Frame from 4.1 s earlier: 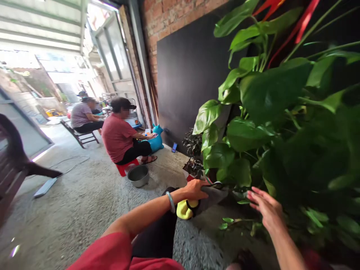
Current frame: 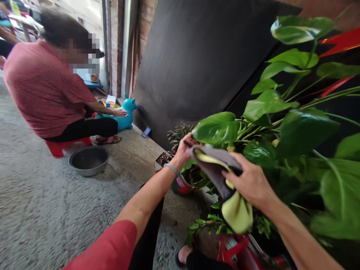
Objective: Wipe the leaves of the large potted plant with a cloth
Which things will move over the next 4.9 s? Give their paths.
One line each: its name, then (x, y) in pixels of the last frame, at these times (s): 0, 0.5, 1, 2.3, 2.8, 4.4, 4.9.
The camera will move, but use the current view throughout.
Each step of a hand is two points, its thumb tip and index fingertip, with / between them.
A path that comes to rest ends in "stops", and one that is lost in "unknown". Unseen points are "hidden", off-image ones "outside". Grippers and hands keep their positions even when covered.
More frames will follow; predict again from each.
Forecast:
gray and yellow cloth: (225, 182) (220, 186) (212, 200) (201, 206) (205, 190) (203, 176) (205, 228)
right hand: (230, 167)/(229, 154) (224, 172)/(221, 159) (222, 185)/(218, 173) (204, 192)/(208, 185) (207, 177)/(213, 177) (205, 171)/(207, 173) (209, 218)/(214, 217)

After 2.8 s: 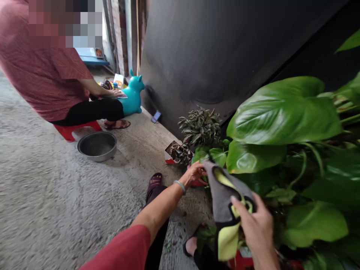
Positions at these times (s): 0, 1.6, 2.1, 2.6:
gray and yellow cloth: (227, 205) (223, 181) (223, 254) (255, 234)
right hand: (232, 191)/(239, 186) (226, 175)/(228, 177) (230, 245)/(235, 237) (259, 232)/(266, 226)

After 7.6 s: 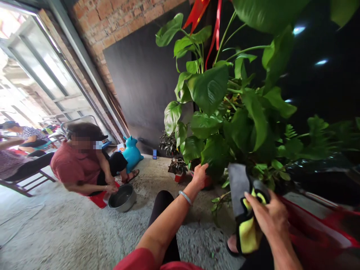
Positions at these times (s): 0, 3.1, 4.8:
gray and yellow cloth: (246, 207) (264, 152) (275, 146)
left hand: (209, 163)/(210, 164) (222, 128)/(226, 128) (256, 143)/(255, 141)
right hand: (247, 188)/(252, 187) (271, 140)/(280, 132) (287, 141)/(297, 138)

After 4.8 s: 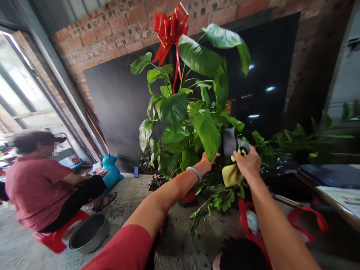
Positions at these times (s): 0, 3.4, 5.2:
gray and yellow cloth: (232, 156) (179, 144) (163, 161)
left hand: (220, 155)/(219, 153) (173, 147)/(173, 148) (157, 166)/(156, 163)
right hand: (238, 152)/(245, 148) (178, 145)/(190, 133) (157, 155)/(162, 144)

